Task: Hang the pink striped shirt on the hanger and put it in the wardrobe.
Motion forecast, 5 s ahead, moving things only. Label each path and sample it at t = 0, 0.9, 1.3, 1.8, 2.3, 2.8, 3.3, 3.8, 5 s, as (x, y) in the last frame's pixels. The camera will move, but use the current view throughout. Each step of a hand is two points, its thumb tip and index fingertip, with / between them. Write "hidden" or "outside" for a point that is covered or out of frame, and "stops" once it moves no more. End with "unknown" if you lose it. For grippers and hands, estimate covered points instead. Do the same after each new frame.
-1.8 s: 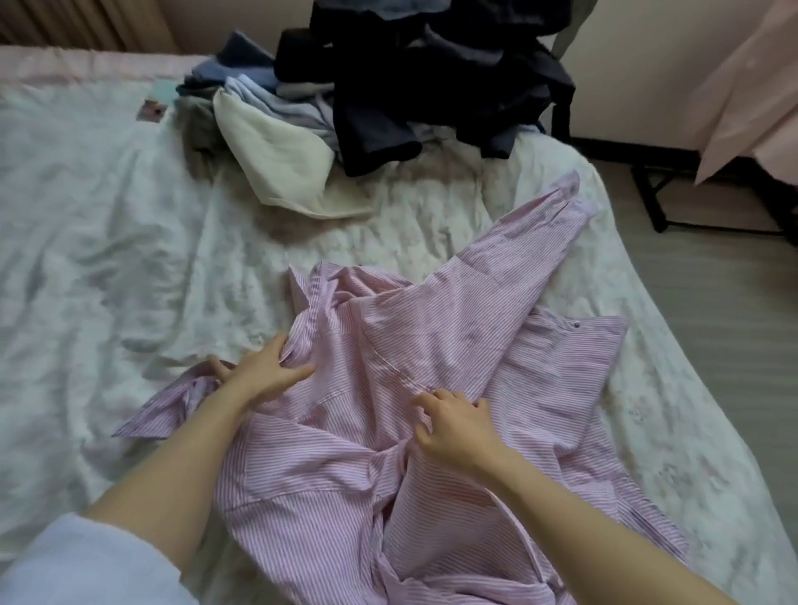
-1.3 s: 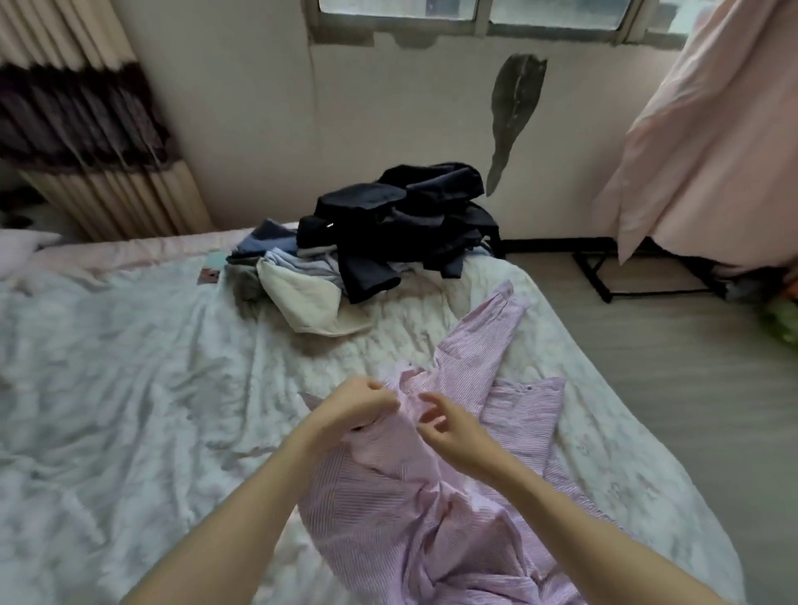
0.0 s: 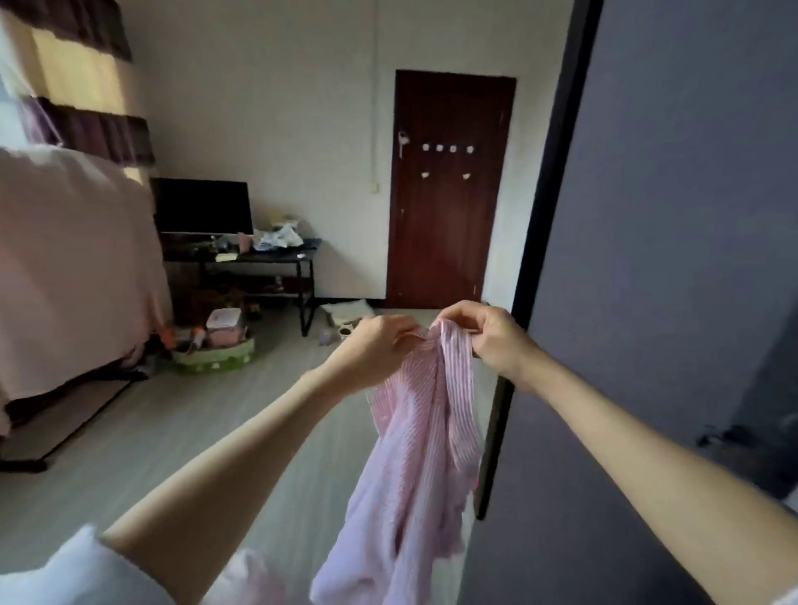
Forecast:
pink striped shirt: (418, 462) (637, 522) (723, 543) (701, 460) (699, 459) (661, 501) (590, 583) (564, 586) (556, 576)
teal hanger: hidden outside outside outside outside outside outside (782, 518) outside
left hand: (419, 340)/(419, 332) (714, 370)/(696, 380) (736, 368)/(725, 369) (733, 367)/(718, 363) (734, 370)/(718, 364) (707, 369)/(692, 370) (664, 437)/(654, 438) (633, 442)/(622, 445) (629, 406)/(611, 401)
right hand: (439, 336)/(433, 330) (734, 459)/(733, 469) (757, 453)/(756, 465) outside outside outside outside outside outside

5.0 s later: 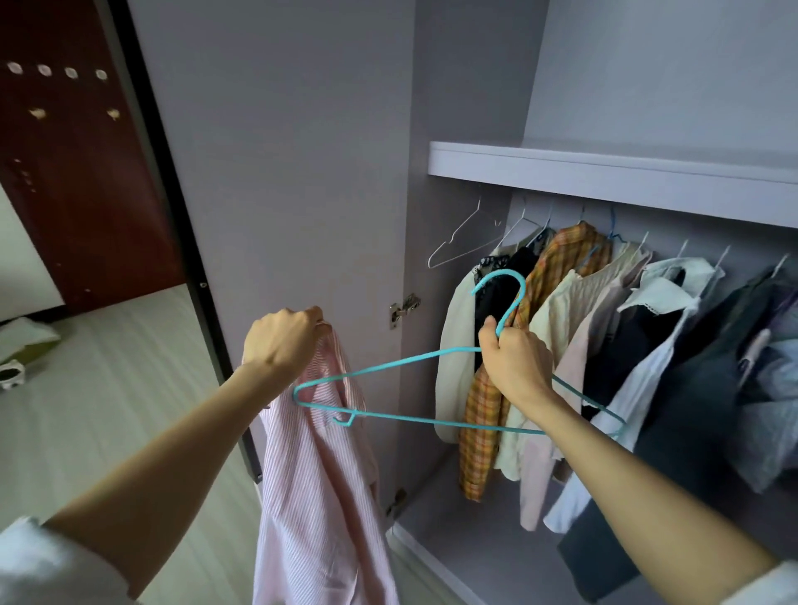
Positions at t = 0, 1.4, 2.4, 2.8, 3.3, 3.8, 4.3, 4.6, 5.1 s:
pink striped shirt: (318, 486) (319, 471) (338, 458) (344, 456) (355, 469) (374, 451) (372, 435) (371, 434) (393, 448)
teal hanger: (461, 387) (405, 397) (390, 368) (387, 367) (371, 362) (373, 352) (395, 334) (388, 342) (392, 343)
left hand: (327, 317)/(316, 319) (353, 347)/(353, 343) (330, 336)/(353, 310) (321, 331)/(347, 306) (308, 331)/(335, 302) (304, 319)/(334, 287) (338, 328)/(355, 301) (334, 314)/(337, 286) (360, 323)/(361, 299)
right hand: (492, 316)/(499, 353) (405, 361)/(395, 360) (440, 319)/(434, 314) (474, 343)/(460, 326) (514, 353)/(505, 333) (508, 331)/(506, 315) (454, 329)/(451, 309) (441, 325)/(438, 307) (444, 326)/(443, 314)

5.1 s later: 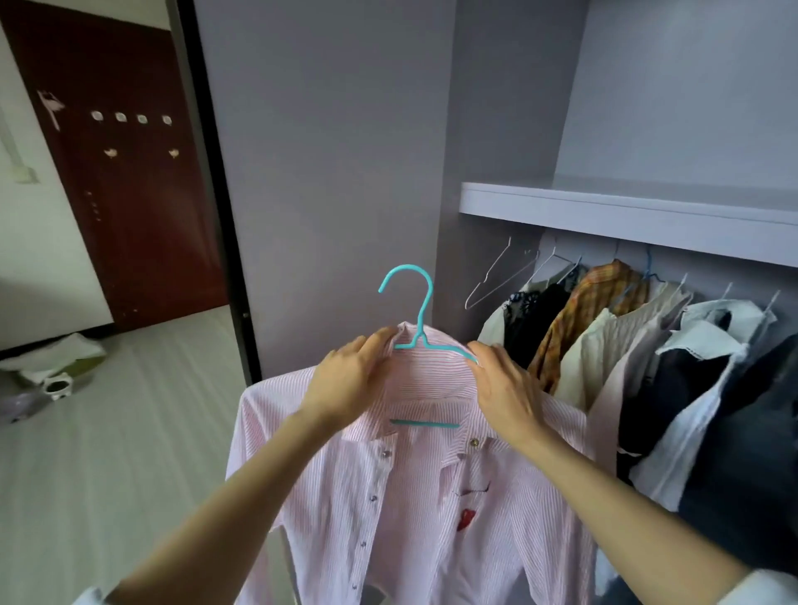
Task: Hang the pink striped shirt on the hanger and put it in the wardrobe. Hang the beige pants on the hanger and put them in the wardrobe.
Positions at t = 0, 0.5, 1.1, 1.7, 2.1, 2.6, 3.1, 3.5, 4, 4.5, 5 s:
pink striped shirt: (418, 486) (431, 506) (512, 500) (468, 454) (454, 408) (506, 406) (513, 370) (493, 367) (474, 407) (474, 407) hidden
teal hanger: (420, 378) (436, 399) (500, 374) (450, 298) (496, 269) (512, 261) (524, 247) (525, 252) (498, 242) hidden hidden
left hand: (389, 356)/(390, 333) (401, 363)/(402, 355) (427, 353)/(423, 325) (370, 325)/(381, 298) (388, 312)/(402, 285) (436, 285)/(448, 262) (451, 280)/(457, 254) (445, 291)/(450, 269) (408, 323)/(417, 301) (154, 496)/(157, 466) unknown
right hand: (472, 363)/(471, 351) (519, 403)/(528, 404) (573, 396)/(572, 411) (472, 345)/(464, 357) (488, 308)/(488, 310) (513, 306)/(513, 310) (514, 282)/(510, 287) (507, 285)/(506, 291) (456, 335)/(447, 335) (225, 498)/(226, 513) outside

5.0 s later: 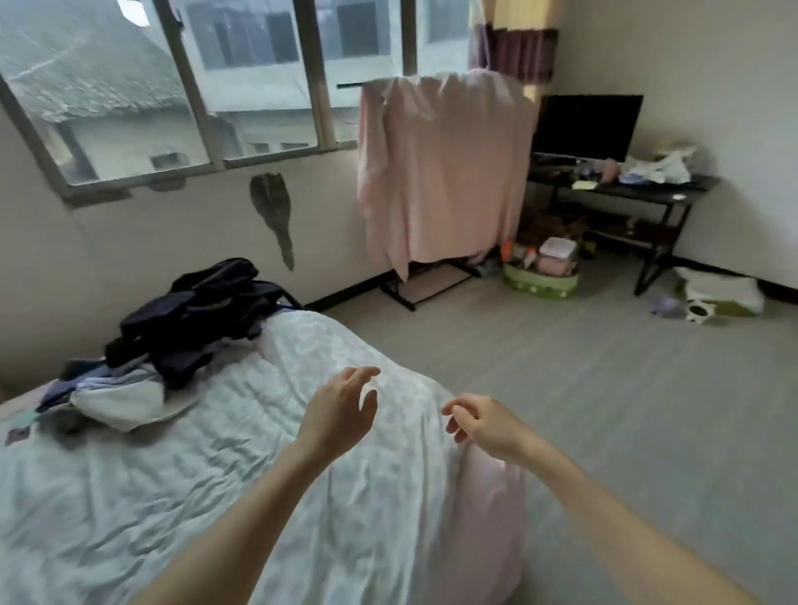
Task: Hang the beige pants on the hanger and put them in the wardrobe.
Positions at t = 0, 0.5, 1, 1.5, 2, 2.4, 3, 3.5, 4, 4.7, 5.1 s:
beige pants: (125, 405) (125, 405) (125, 405) (125, 405) (152, 401) (161, 385) (223, 372) (257, 396) (252, 410) (232, 304) (261, 338)
left hand: (372, 387)/(378, 365) (173, 376)/(177, 363) (123, 379)/(127, 372) (147, 434)/(139, 405) (145, 412)/(151, 419) (151, 387)/(164, 384) (177, 396)/(183, 398) (197, 416)/(187, 419) (223, 416)/(216, 421) (185, 334)/(202, 340) (234, 312)/(248, 320)
right hand: (456, 409)/(443, 418) (258, 356)/(248, 367) (204, 354)/(199, 360) (199, 391)/(194, 381) (206, 401)/(210, 404) (170, 369)/(164, 391) (236, 368)/(227, 372) (266, 397)/(275, 387) (252, 399)/(250, 388) (221, 282)/(219, 282) (270, 337)/(270, 333)

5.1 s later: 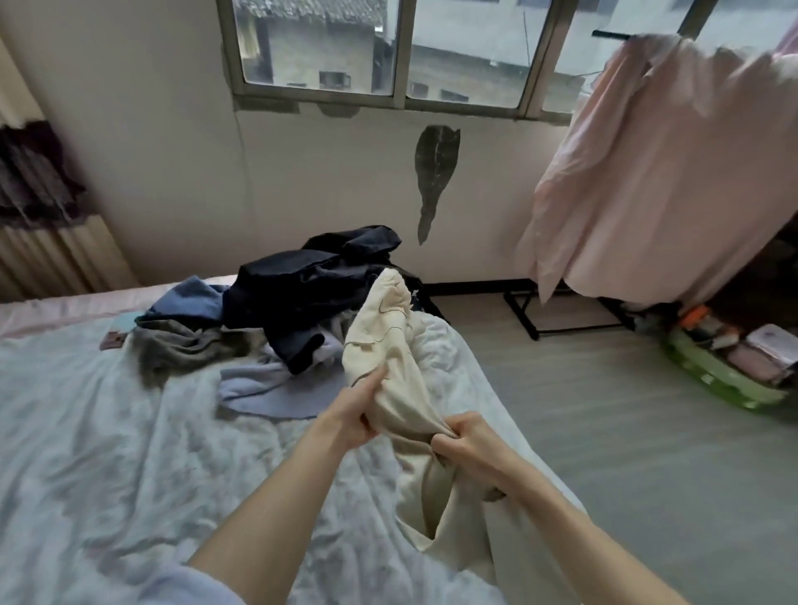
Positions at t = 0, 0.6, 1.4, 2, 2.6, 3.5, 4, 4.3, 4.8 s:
beige pants: (418, 430) (362, 504) outside hidden hidden hidden hidden hidden hidden
left hand: (387, 358)/(399, 372) (336, 572)/(358, 571) outside/(528, 561) unknown
right hand: (437, 449)/(451, 464) (435, 471)/(438, 493) outside unknown

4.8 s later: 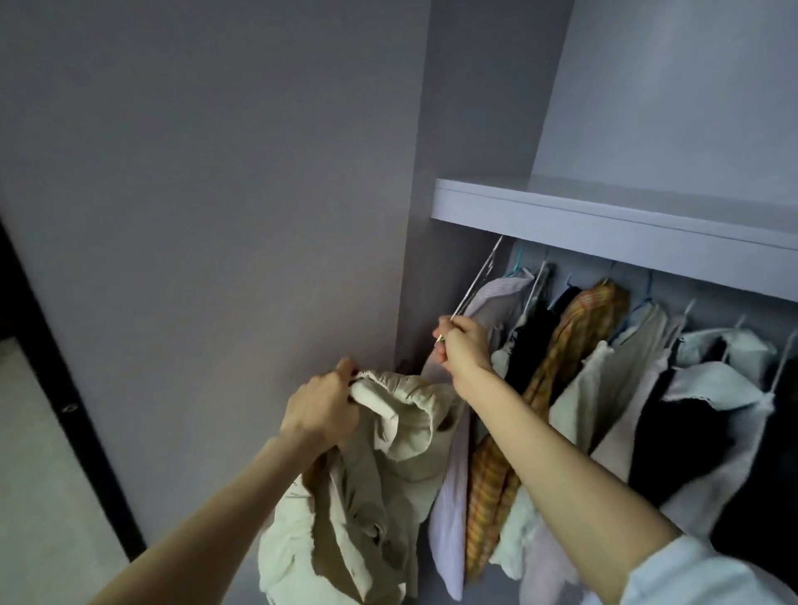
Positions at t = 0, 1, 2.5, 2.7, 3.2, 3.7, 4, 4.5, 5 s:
beige pants: (362, 486) outside outside outside (381, 578) outside outside (440, 570) outside
white hanger: (474, 289) (567, 448) (622, 464) (657, 307) (531, 335) (429, 505) (427, 460) (518, 367) (492, 403)
left hand: (345, 397)/(355, 374) (373, 490)/(385, 496) (382, 481)/(384, 487) (383, 491)/(397, 496) (388, 461)/(399, 465) (401, 464)/(423, 464) (357, 508)/(375, 489) (276, 492)/(304, 496) (356, 400)/(375, 411)
right hand: (442, 327)/(437, 323) (529, 537)/(521, 547) (676, 395)/(662, 397) (770, 293)/(750, 393) (535, 284)/(552, 349) (474, 338)/(427, 355) (516, 323)/(481, 388) (654, 332)/(590, 365) (602, 384)/(566, 422)

